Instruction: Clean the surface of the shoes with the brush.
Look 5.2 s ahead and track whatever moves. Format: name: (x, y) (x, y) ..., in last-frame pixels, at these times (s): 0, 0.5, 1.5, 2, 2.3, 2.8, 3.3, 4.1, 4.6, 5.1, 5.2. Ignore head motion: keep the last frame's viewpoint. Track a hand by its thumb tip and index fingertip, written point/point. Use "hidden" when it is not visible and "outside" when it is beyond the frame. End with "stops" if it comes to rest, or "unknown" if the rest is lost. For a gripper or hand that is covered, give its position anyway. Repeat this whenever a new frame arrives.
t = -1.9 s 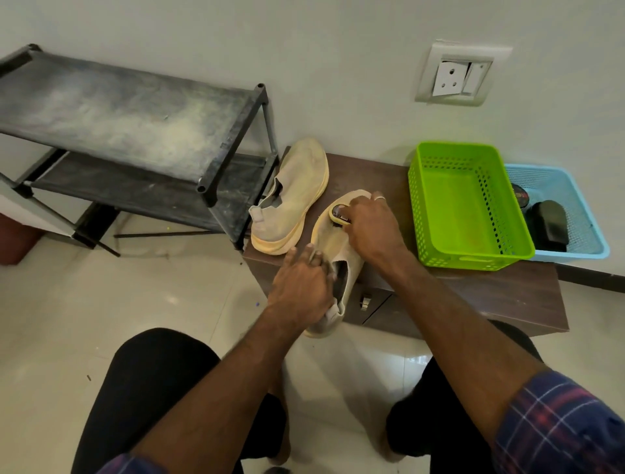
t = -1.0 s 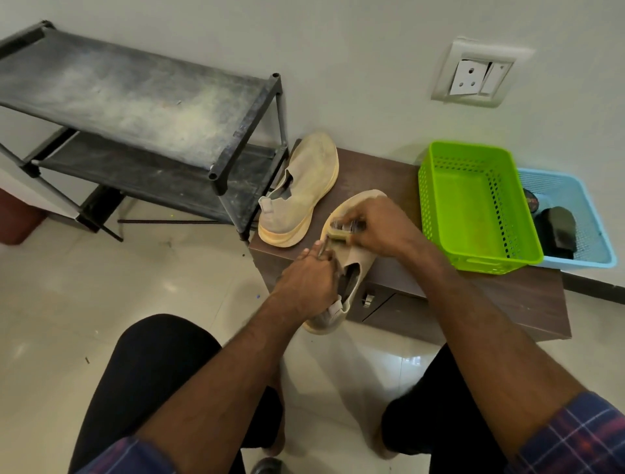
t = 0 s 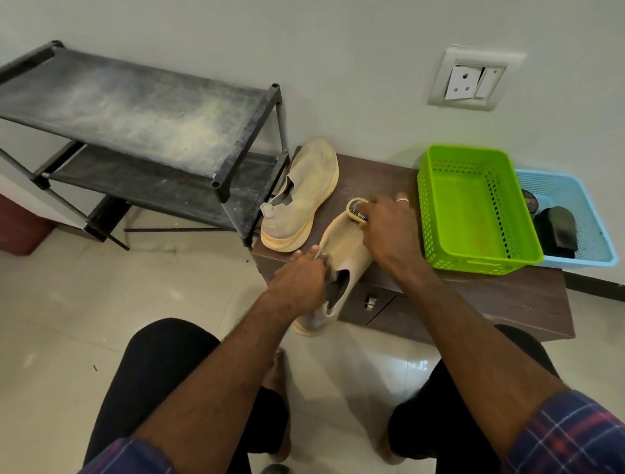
beige slip-on shoe: (342, 262) (328, 251) (323, 256) (327, 254) (327, 254) (329, 254) (329, 260) (324, 252) (325, 247) (341, 255) (337, 252)
yellow shoe brush: (361, 211) (342, 250) (370, 202) (386, 195) (379, 205) (381, 202) (315, 246) (366, 202) (371, 221) (375, 230) (374, 228)
left hand: (325, 287)/(324, 259) (342, 281)/(352, 261) (332, 277)/(343, 257) (332, 277)/(344, 258) (336, 276)/(345, 255) (336, 278)/(347, 257) (335, 282)/(338, 275) (325, 273)/(344, 250) (333, 269)/(345, 247) (354, 252)/(346, 229) (343, 255)/(327, 237)
right hand: (369, 223)/(360, 210) (346, 257)/(338, 239) (374, 218)/(365, 203) (385, 207)/(389, 191) (376, 220)/(378, 204) (384, 212)/(385, 193) (319, 260)/(302, 236) (372, 219)/(365, 202) (369, 230)/(371, 209) (371, 245)/(378, 225) (368, 243)/(376, 223)

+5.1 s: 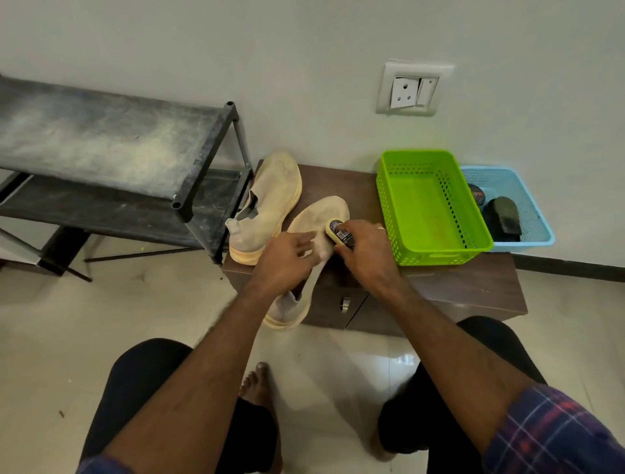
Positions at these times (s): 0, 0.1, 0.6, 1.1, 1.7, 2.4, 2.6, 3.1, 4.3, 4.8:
beige slip-on shoe: (311, 262) (306, 259) (306, 258) (309, 231) (319, 246) (300, 220) (262, 198) (237, 197) (256, 203) (259, 213)
beige slip-on shoe: (265, 206) (265, 206) (265, 206) (265, 206) (265, 206) (265, 206) (265, 206) (282, 194) (308, 212) (308, 212)
yellow shoe brush: (341, 235) (340, 233) (345, 247) (318, 274) (345, 227) (349, 225) (311, 258) (303, 246) (331, 214) (426, 220)
left hand: (322, 258)/(313, 237) (312, 262)/(295, 246) (348, 336)/(291, 275) (297, 277)/(305, 279) (304, 266)/(303, 272) (280, 245)/(278, 242) (240, 229)/(238, 226) (225, 227)/(219, 226) (276, 222)/(260, 214) (379, 217)/(359, 226)
right hand: (338, 249)/(343, 229) (336, 248)/(342, 228) (332, 250)/(346, 235) (302, 283)/(310, 263) (330, 234)/(343, 220) (333, 224)/(355, 200) (293, 260)/(291, 204) (281, 247)/(283, 228) (318, 222)/(338, 208) (412, 209)/(431, 194)

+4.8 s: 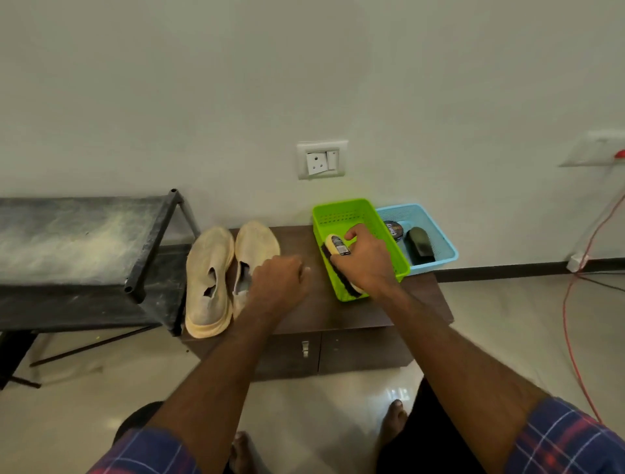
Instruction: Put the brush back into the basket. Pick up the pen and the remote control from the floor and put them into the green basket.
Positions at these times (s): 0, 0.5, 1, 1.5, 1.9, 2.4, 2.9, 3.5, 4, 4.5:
yellow shoe brush: (342, 262) (425, 234) (425, 241) (416, 223) (414, 228) (415, 229) (424, 239) stops
left hand: (308, 266)/(294, 276) (362, 254)/(353, 248) (366, 252)/(357, 248) (380, 250)/(371, 246) (373, 253)/(364, 253) (372, 257)/(364, 256) (345, 256)/(337, 257) (141, 382)/(130, 390) outside outside
right hand: (334, 254)/(347, 239) (418, 231)/(434, 218) (417, 232)/(422, 226) (419, 231)/(423, 221) (424, 235)/(419, 229) (426, 240)/(422, 235) (391, 241)/(389, 239) (155, 367)/(159, 357) outside outside

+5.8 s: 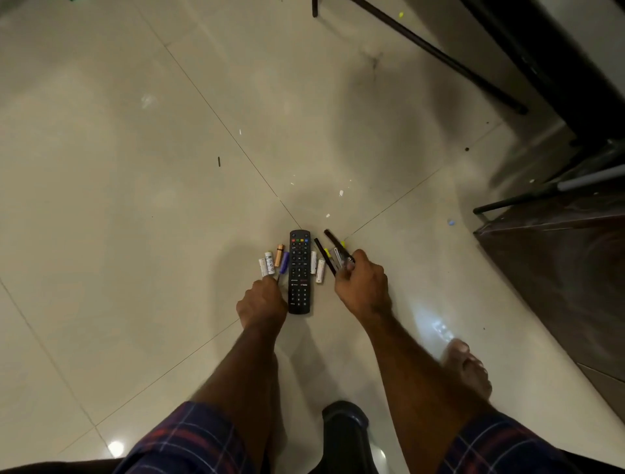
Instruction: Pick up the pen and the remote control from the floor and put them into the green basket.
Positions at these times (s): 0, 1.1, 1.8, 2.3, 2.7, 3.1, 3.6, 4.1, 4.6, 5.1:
blue and white pen: (282, 268) (552, 208) hidden hidden outside outside stops
black pen: (339, 246) outside hidden outside outside outside stops
left hand: (279, 294)/(271, 286) (516, 273)/(528, 284) unknown
right hand: (346, 270)/(349, 268) outside unknown

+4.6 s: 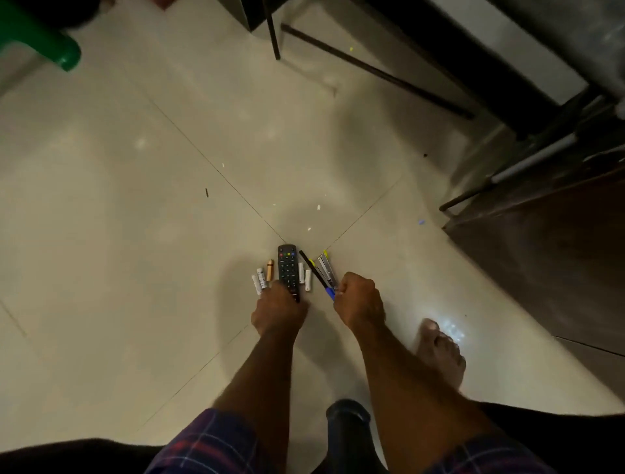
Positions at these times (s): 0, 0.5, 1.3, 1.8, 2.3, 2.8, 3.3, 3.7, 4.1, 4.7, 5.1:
black remote control: (288, 272) (288, 272) (461, 234) hidden hidden hidden outside outside outside stops
bunch of yellow-capped pens: (326, 269) (323, 266) (544, 255) hidden outside hidden hidden hidden outside stops
left hand: (307, 300)/(284, 292) (297, 299)/(280, 290) (464, 310)/(428, 275) unknown
right hand: (339, 297)/(343, 293) (321, 281)/(334, 269) (526, 284)/(539, 276) unknown

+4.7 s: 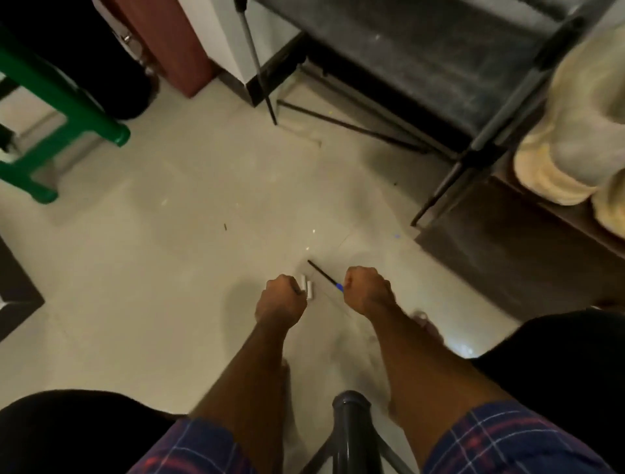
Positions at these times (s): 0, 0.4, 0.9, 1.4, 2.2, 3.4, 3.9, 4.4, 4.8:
black pen with blue cap: (326, 276) (326, 276) (327, 277) (331, 268) (319, 270) outside outside outside hidden
pair of white batteries: (270, 293) (270, 293) (271, 292) (268, 292) (279, 275) outside outside outside outside
white battery: (310, 289) (310, 289) (310, 289) (310, 289) (313, 275) outside outside outside outside
left hand: (304, 291)/(298, 296) (276, 294)/(268, 295) (273, 291)/(263, 300) (273, 293)/(266, 298) (288, 277)/(282, 276) outside outside outside outside
right hand: (351, 284)/(349, 284) (329, 275)/(329, 276) (333, 283)/(334, 277) (325, 274)/(330, 274) (315, 280)/(321, 281) outside outside outside outside

